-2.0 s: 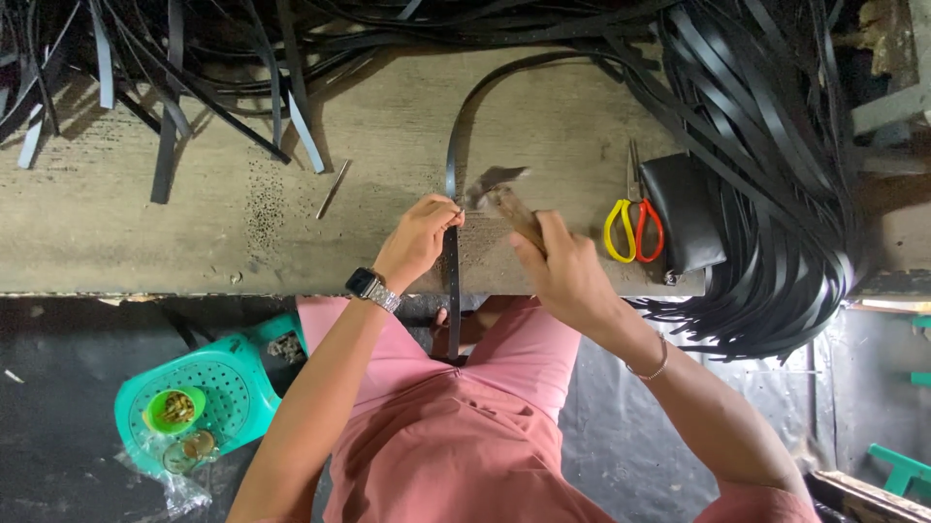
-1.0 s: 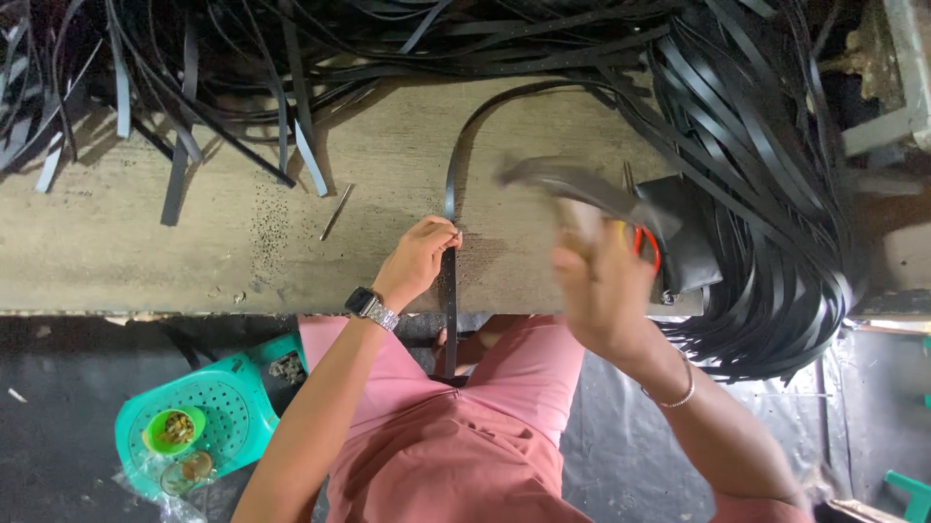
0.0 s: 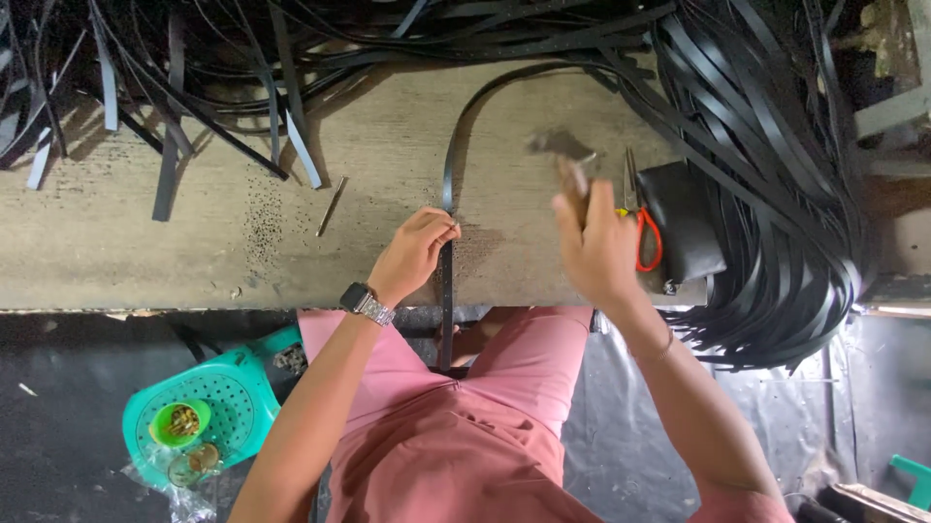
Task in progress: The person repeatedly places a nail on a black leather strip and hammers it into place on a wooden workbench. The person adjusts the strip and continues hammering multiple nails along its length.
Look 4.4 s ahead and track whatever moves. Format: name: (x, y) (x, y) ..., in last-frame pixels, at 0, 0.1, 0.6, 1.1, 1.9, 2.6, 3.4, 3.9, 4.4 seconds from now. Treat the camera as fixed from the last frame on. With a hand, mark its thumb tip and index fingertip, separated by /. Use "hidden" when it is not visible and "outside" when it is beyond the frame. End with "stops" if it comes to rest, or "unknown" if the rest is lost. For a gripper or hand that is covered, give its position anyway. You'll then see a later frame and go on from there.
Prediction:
hammer with wooden handle: (573, 174) (584, 157) (558, 172) (558, 172) (558, 172) (558, 172) (529, 170) (535, 188) (635, 192)
thin metal punch: (454, 228) (457, 227) (454, 235) (411, 196) (425, 201) (437, 202) (445, 208) stops
left hand: (450, 230)/(451, 239) (456, 232)/(458, 234) (457, 237)/(456, 237) (412, 193)/(418, 199) (433, 201)/(439, 204) (439, 209)/(443, 214) (439, 215)/(447, 223) stops
right hand: (556, 204)/(583, 201) (573, 185)/(599, 178) (447, 252)/(442, 214) (438, 243)/(451, 199) (437, 249)/(444, 206) (434, 251)/(445, 206) (533, 202)/(550, 199) (526, 227)/(542, 225) (509, 227)/(534, 236)

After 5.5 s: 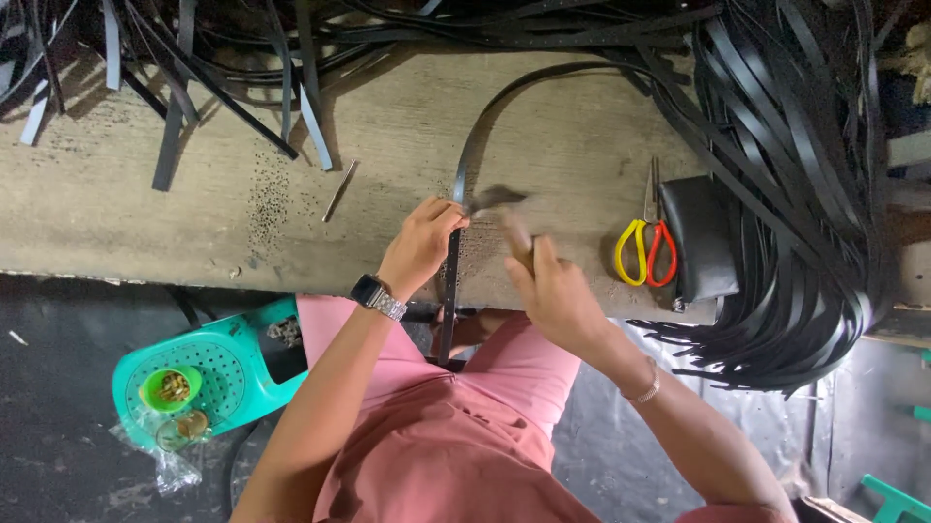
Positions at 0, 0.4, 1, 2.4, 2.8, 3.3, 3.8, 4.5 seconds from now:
hammer with wooden handle: (512, 225) (606, 161) (578, 176) stops
thin metal punch: (464, 214) (465, 216) (404, 201) (371, 190) stops
thin metal punch: (339, 192) (339, 192) (339, 192) (360, 192) (422, 177) (436, 195) (441, 196) (452, 199)
left hand: (456, 218)/(460, 230) (464, 222)/(465, 224) (398, 181)/(408, 189) (378, 198)/(383, 198) (422, 183)/(422, 182) (439, 192)/(439, 191) (445, 196)/(444, 195) (448, 201)/(447, 214)
right hand: (525, 263)/(540, 278) (594, 193)/(616, 180) (445, 240)/(455, 208) (442, 249)/(456, 201) (443, 251)/(456, 206) (442, 251)/(458, 200) (444, 251)/(458, 201) (567, 194)/(595, 177)

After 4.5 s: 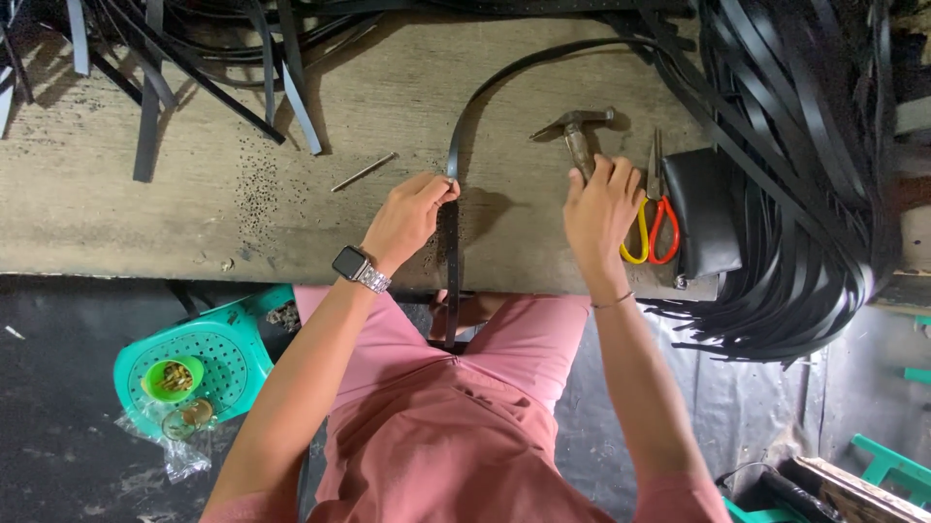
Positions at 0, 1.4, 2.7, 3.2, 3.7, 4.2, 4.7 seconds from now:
hammer with wooden handle: (580, 150) (494, 192) (492, 190) (491, 187) (510, 171) (629, 177) (602, 150)
left hand: (447, 186)/(446, 201) (461, 193)/(447, 205) (465, 199)/(457, 203) stops
right hand: (569, 175)/(597, 157) (499, 229)/(521, 221) (499, 228)/(525, 225) (499, 224)/(521, 223) (511, 220)/(541, 214) (579, 236)/(593, 236) (588, 187)/(612, 192)

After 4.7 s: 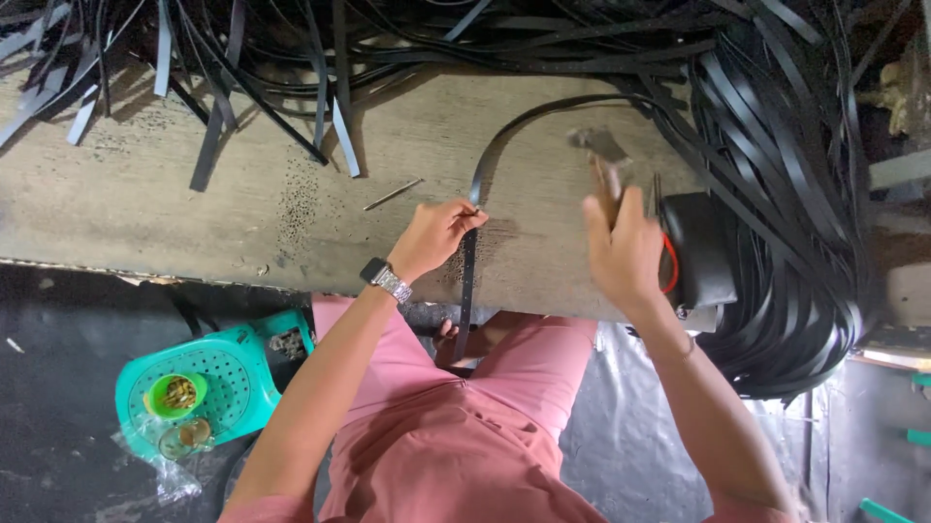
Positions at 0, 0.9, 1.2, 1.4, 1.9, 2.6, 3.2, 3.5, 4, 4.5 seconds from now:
hammer with wooden handle: (604, 174) (590, 194) (590, 194) (590, 194) (590, 194) (590, 194) (583, 191) (562, 201) (544, 204) (514, 208)
thin metal punch: (477, 212) (429, 189) (446, 194) (450, 197) (454, 199) (465, 203) (470, 198) (472, 203) stops
left hand: (481, 220)/(476, 221) (426, 179)/(434, 186) (450, 190)/(452, 190) (455, 194)/(458, 193) (458, 196)/(461, 198) (467, 206)/(469, 209) (464, 205)/(471, 212) stops
right hand: (591, 206)/(612, 213) (461, 235)/(475, 206) (455, 251)/(472, 209) (455, 259)/(471, 219) (450, 266)/(468, 222) (455, 262)/(481, 220) (575, 208)/(591, 203) (542, 231)/(560, 226) (534, 236)/(549, 236) (517, 230)/(535, 237)

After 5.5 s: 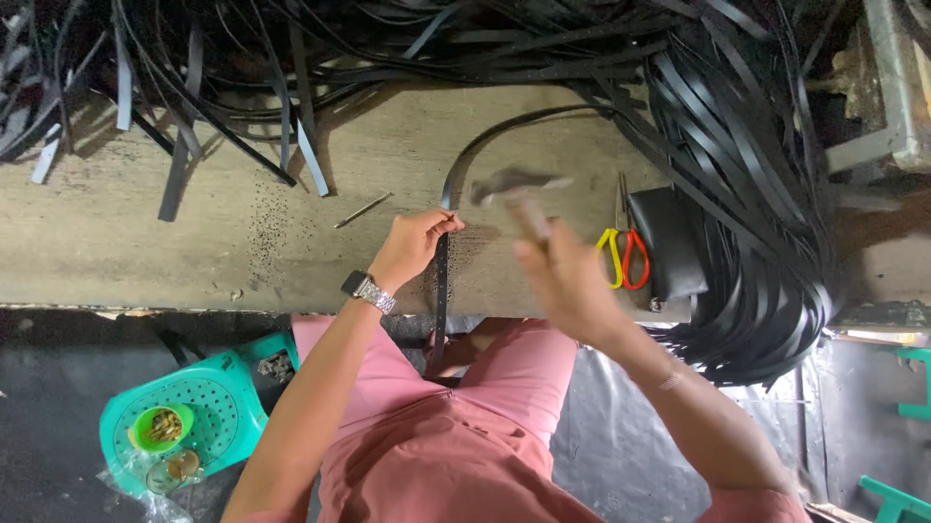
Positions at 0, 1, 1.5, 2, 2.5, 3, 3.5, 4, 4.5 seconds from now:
hammer with wooden handle: (525, 208) (565, 200) (565, 200) (565, 200) (565, 200) (565, 200) (565, 200) (565, 200) (561, 192)
long black leather strip: (452, 171) (452, 171) (459, 182) (457, 182) (468, 185) stops
thin metal punch: (454, 216) (457, 227) (404, 206) (418, 214) (431, 223) (437, 226) (439, 226) (443, 227) (451, 227)
left hand: (450, 229)/(455, 234) (463, 231)/(459, 233) (405, 202)/(411, 211) (418, 205)/(419, 212) (435, 214)/(432, 224) (441, 219)/(434, 229) (445, 221)/(434, 231) (454, 228)/(442, 238) (460, 229)/(445, 241)
right hand: (535, 248)/(547, 256) (474, 246)/(475, 215) (435, 256)/(446, 222) (437, 265)/(451, 219) (442, 288)/(455, 248) (441, 287)/(452, 244) (441, 288)/(453, 244) (442, 288)/(455, 245) (557, 215)/(574, 200)

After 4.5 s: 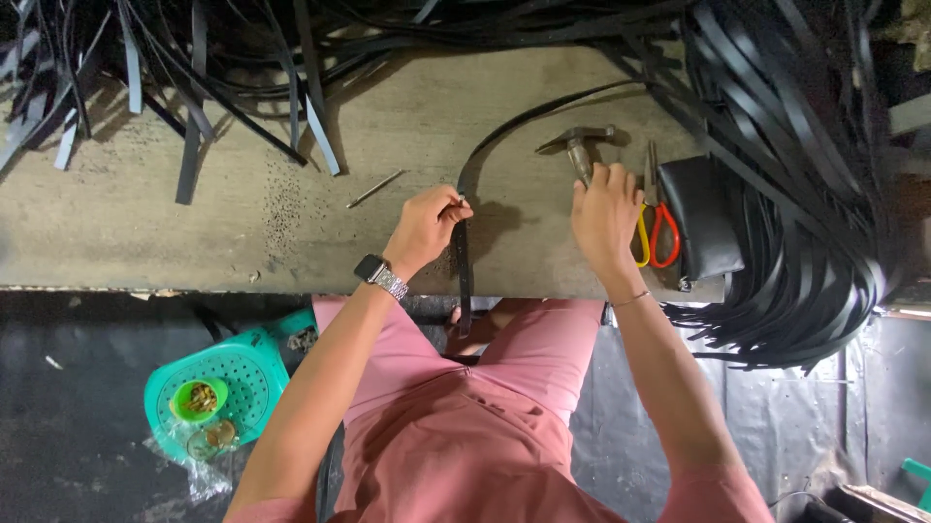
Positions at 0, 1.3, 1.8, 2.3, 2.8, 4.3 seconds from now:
hammer with wooden handle: (582, 161) (518, 203) (528, 215) (562, 201) (598, 181) (598, 181)
long black leather strip: (471, 158) (471, 158) (471, 158) (471, 158) (471, 158) (531, 182)
thin metal punch: (463, 200) (467, 207) (472, 204) (466, 205) (469, 204) (346, 208)
left hand: (472, 202)/(457, 215) (473, 212)/(460, 217) (473, 211)/(462, 217) (472, 210)/(463, 216) (460, 203)/(465, 191) (501, 241)/(520, 257)
right hand: (576, 187)/(596, 170) (530, 232)/(549, 227) (528, 256)/(554, 256) (557, 237)/(580, 247) (486, 222)/(490, 187) (548, 272)/(508, 258)

